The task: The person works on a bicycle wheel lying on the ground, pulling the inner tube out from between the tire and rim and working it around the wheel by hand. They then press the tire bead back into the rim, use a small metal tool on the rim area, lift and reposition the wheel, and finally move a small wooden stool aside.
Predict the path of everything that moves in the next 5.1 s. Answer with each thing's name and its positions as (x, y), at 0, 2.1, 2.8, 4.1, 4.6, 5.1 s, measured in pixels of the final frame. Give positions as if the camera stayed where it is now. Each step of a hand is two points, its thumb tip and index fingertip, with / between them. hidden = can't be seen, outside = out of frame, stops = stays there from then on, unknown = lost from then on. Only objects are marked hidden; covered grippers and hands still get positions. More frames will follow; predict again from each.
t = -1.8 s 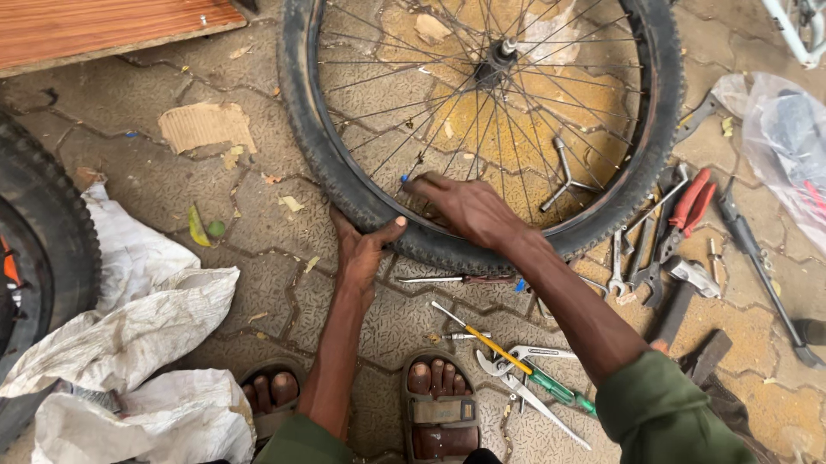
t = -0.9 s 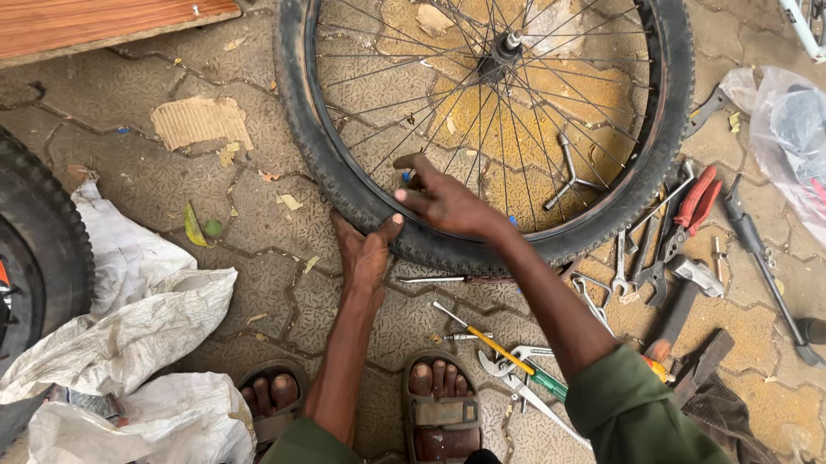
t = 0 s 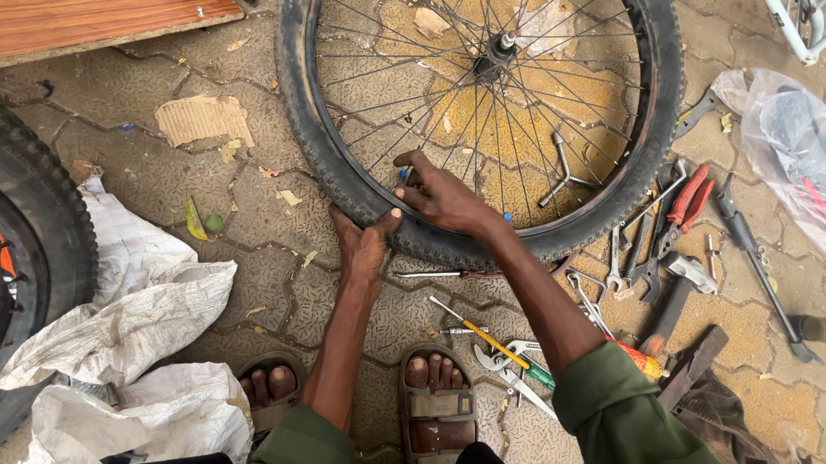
bicycle wheel with black knobby tire: (488, 62) outside outside stops
small wooden stool: (103, 23) (103, 23) (103, 23) (103, 23) outside outside
metal tire lever with dark red handle: (452, 273) (452, 273) (467, 276) (558, 172) (558, 172) hidden
left hand: (401, 217)/(347, 190) (302, 161)/(336, 89) (309, 132)/(325, 73) (232, 36)/(185, 8) (135, 42)/(132, 60) (139, 50)/(152, 60)
right hand: (398, 194)/(395, 167) outside (488, 306)/(486, 284) (640, 185)/(618, 142) outside outside

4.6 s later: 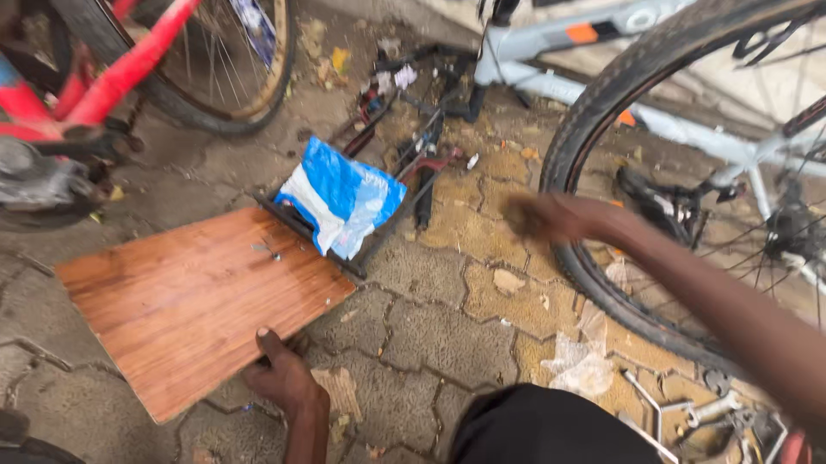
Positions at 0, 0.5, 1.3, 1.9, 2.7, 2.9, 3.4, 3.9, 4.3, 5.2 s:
small wooden stool: (204, 303) (202, 289) (213, 286) (179, 306) (199, 309) stops
dark red metal wheel truing stand: (381, 168) (387, 166) (380, 149) (308, 158) (206, 229) (195, 230) (215, 233) (213, 248) (211, 249) (248, 287)
left hand: (267, 332)/(256, 339) (267, 335)/(270, 333) (264, 334)/(284, 341) (325, 325)/(251, 324) (292, 272)/(273, 269) (286, 267)/(266, 261) (287, 269)/(232, 282) (191, 323)/(184, 294) (262, 283)/(195, 263) (224, 334)/(196, 342)
right hand: (520, 235)/(510, 221) (429, 150)/(420, 178) (426, 136)/(432, 137) (352, 200)/(378, 163) (235, 290)/(248, 241) (222, 294)/(237, 249) (244, 312)/(252, 247) (268, 310)/(272, 236) (297, 308)/(290, 246) (383, 270)/(386, 260)

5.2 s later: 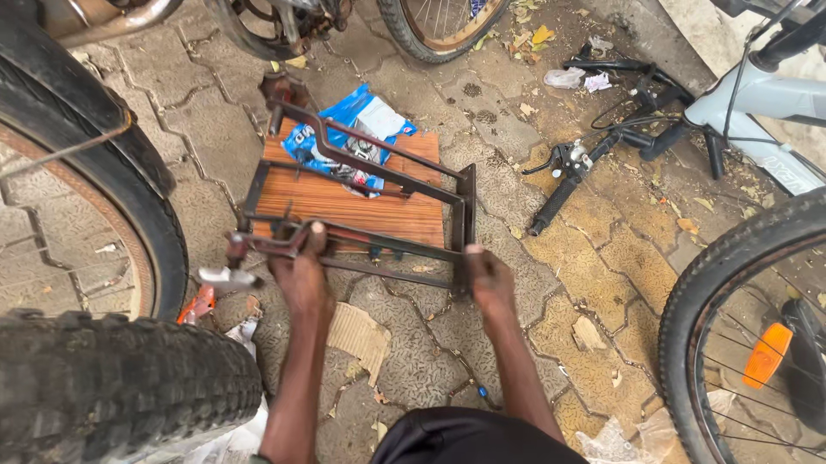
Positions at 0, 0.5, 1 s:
dark red metal wheel truing stand: (355, 200) (330, 179) (302, 170)
left hand: (319, 226)/(294, 219) (294, 204)/(280, 217) (297, 217)/(284, 214)
right hand: (473, 255)/(480, 248) (457, 193)/(454, 181) (422, 178)/(435, 153)

